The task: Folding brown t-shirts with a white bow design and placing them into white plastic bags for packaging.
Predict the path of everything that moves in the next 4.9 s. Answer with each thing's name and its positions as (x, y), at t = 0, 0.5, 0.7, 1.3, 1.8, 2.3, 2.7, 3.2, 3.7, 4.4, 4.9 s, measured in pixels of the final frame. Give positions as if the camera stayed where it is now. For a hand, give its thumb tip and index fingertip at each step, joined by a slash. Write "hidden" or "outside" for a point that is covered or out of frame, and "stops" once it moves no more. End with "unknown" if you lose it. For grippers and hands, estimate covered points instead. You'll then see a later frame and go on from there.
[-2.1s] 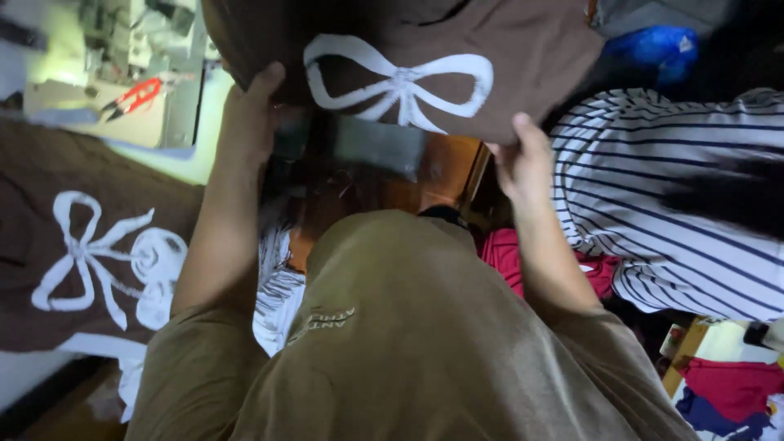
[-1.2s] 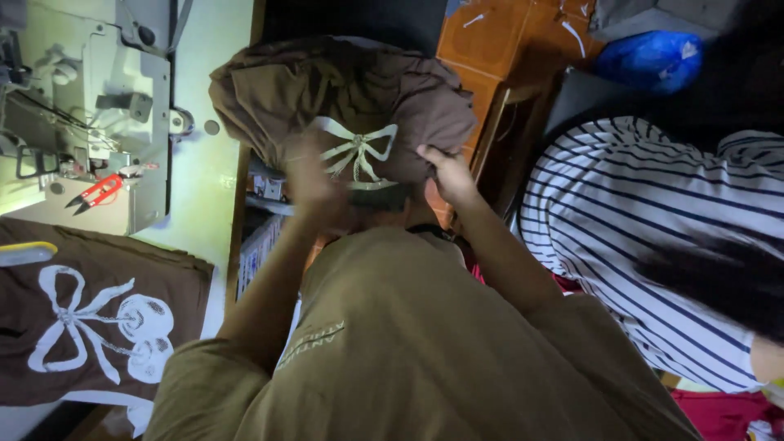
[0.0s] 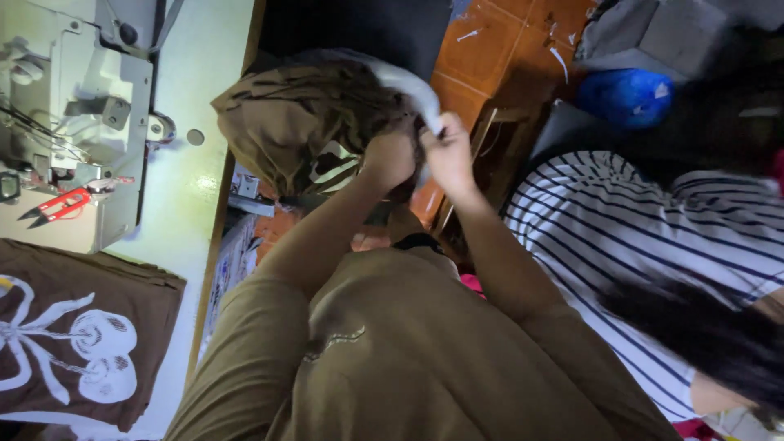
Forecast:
stack of brown bow-print t-shirts: (321, 125) (328, 132) (326, 121) (336, 125) (344, 113) (348, 108) (388, 108) (399, 111) (370, 121) (370, 94) (334, 126)
translucent white plastic bag: (398, 104) (391, 106) (394, 104) (395, 108) (378, 121) (359, 129) (348, 116) (343, 113) (357, 104) (372, 121) (350, 145)
left hand: (420, 153)/(406, 144) (417, 153)/(410, 139) (442, 133)/(439, 127) (460, 141)/(461, 123) (260, 148)/(271, 150) (225, 92)/(256, 97) (285, 88)/(285, 90) (296, 130)/(299, 126) (329, 110)/(320, 88) (284, 97)/(286, 91) (249, 314)/(248, 308)
right hand: (425, 133)/(426, 131) (431, 155)/(437, 147) (415, 155)/(416, 133) (454, 140)/(461, 120) (350, 167)/(351, 162) (285, 125)/(292, 90) (287, 131)/(283, 89) (329, 132)/(321, 108) (411, 134)/(416, 105) (407, 184)/(410, 182) (366, 214)/(366, 198)

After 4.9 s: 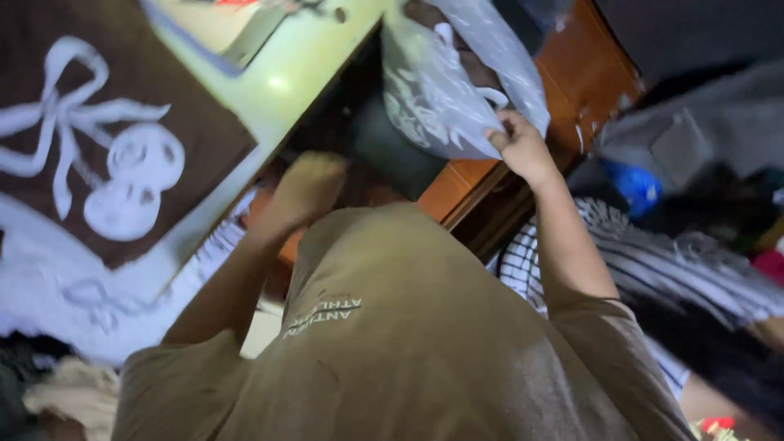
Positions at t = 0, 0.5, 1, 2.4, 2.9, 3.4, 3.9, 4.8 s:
stack of brown bow-print t-shirts: (98, 129) (98, 129) (108, 156) stops
translucent white plastic bag: (463, 86) (449, 58) stops
left hand: (338, 179)/(336, 175) (283, 279)/(279, 278) (166, 183)/(165, 193) (170, 161)/(158, 148) (133, 141)/(122, 163) (157, 142)/(157, 158) (129, 147)/(110, 169) (122, 146)/(135, 156)
right hand: (490, 127)/(492, 115) (282, 173)/(268, 169) (215, 153)/(205, 148) (178, 133)/(182, 142) (219, 142)/(202, 138) (161, 123)/(157, 126) (214, 147)/(207, 148) (198, 136)/(196, 139)

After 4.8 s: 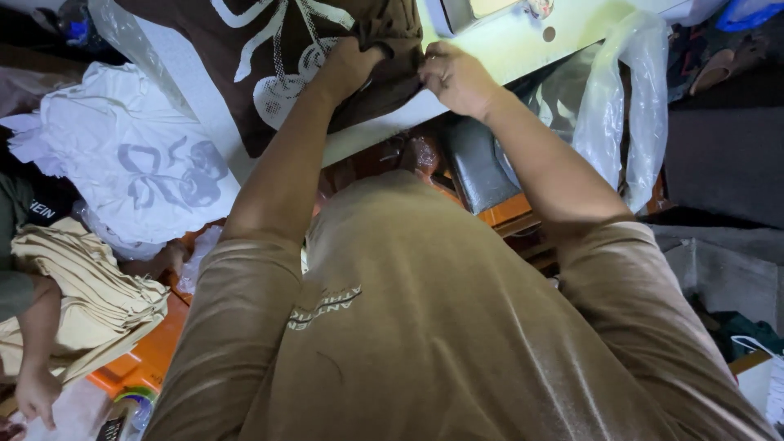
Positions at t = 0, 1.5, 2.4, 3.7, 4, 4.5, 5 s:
left hand: (389, 53)/(378, 66) (417, 68)/(401, 67) (382, 48)/(365, 61) (390, 51)/(380, 64) (369, 39)/(346, 52) (411, 56)/(400, 45) (369, 28)/(365, 30)
right hand: (427, 76)/(418, 77) (425, 44)/(418, 52) (415, 43)/(411, 47) (406, 42)/(402, 44) (420, 77)/(413, 68) (418, 36)/(414, 40) (426, 69)/(417, 73)

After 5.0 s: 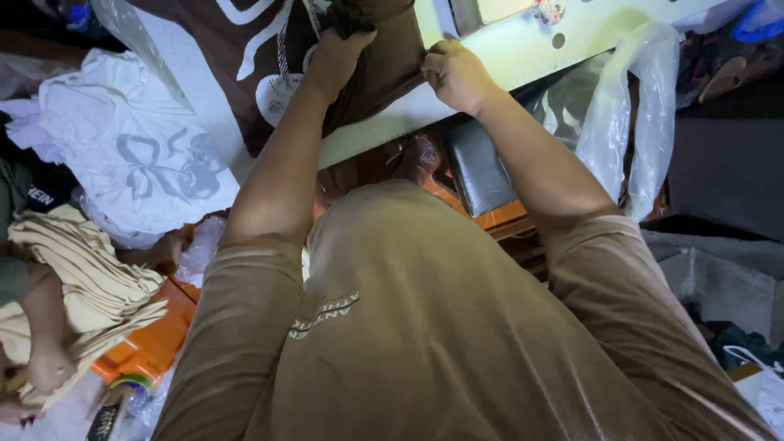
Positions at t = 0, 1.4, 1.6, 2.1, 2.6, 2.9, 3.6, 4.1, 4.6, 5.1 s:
stack of brown bow-print t-shirts: (300, 51) (316, 60) (318, 65) (326, 115) (373, 188) (369, 287) (356, 286) (388, 259) (390, 261) (398, 296)
left hand: (374, 31)/(370, 31) (233, 57)/(205, 48) (238, 31)/(223, 31) (239, 109)/(245, 105) (293, 230)/(282, 192) (326, 322)/(319, 296) (306, 271)/(305, 265) (319, 243)/(295, 212) (318, 279)/(311, 264) (336, 303)/(325, 289)
right hand: (431, 71)/(422, 75) (385, 31)/(393, 18) (385, 38)/(386, 31) (435, 106)/(419, 86) (471, 225)/(473, 221) (434, 304)/(435, 301) (435, 310)/(431, 298) (460, 263)/(483, 244) (462, 295)/(479, 272) (466, 325)/(474, 306)

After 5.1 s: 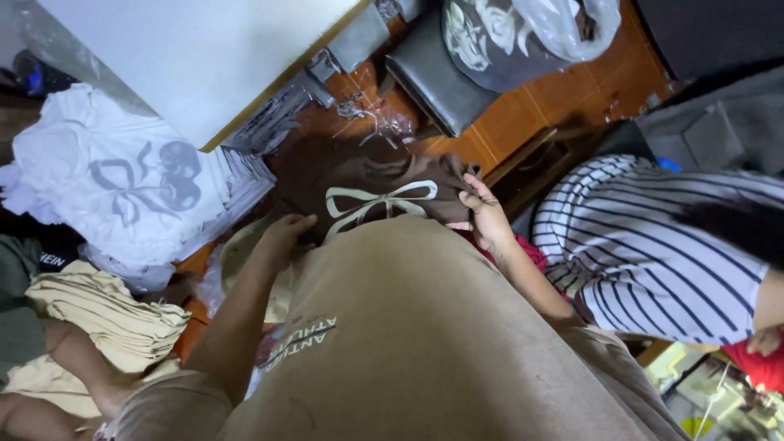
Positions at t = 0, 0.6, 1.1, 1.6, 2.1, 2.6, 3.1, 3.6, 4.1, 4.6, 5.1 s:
stack of brown bow-print t-shirts: (380, 190) (389, 190) (403, 186) (264, 16) outside outside outside outside (317, 31) outside outside
left hand: (317, 214)/(309, 215) (348, 206)/(359, 202) (348, 172)/(342, 149) (120, 0)/outside (110, 37)/(81, 1) (90, 30)/(76, 36) outside/(114, 10) outside (266, 12)/(244, 8) outside outside
right hand: (462, 194)/(466, 176) (481, 223)/(487, 207) (497, 200)/(504, 184) outside outside outside outside outside/(327, 1) (404, 44)/(405, 66) (703, 4)/(697, 4) (637, 9)/(632, 11)

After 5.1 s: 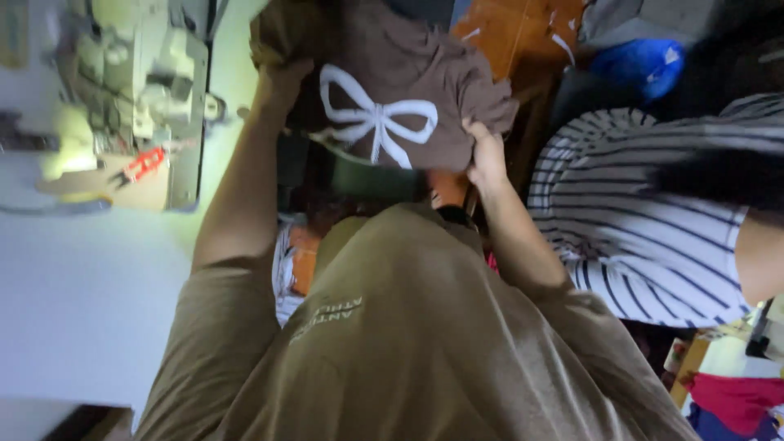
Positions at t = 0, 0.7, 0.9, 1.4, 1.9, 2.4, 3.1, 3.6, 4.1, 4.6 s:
stack of brown bow-print t-shirts: (382, 92) (368, 69) (354, 80) (359, 71) (352, 79) (339, 76) (350, 80) (330, 65) (354, 70) (397, 86)
translucent white plastic bag: (378, 122) (378, 122) (378, 122) (409, 94) (443, 62) (409, 56) (398, 65) (405, 65) (387, 67) (393, 76)
left hand: (309, 65)/(301, 62) (465, 98)/(443, 80) (429, 92)/(411, 76) (433, 94)/(435, 69) (428, 115)/(417, 117) (436, 101)/(434, 72) (330, 114)/(329, 106) (297, 94)/(298, 98) (306, 59)/(302, 50) (328, 113)/(327, 104)
right hand: (464, 121)/(464, 114) (418, 120)/(416, 105) (457, 87)/(451, 67) (444, 80)/(442, 72) (437, 63)/(435, 59) (454, 98)/(451, 87) (462, 75)/(464, 22) (321, 84)/(329, 52) (330, 86)/(340, 76) (318, 108)/(324, 96)

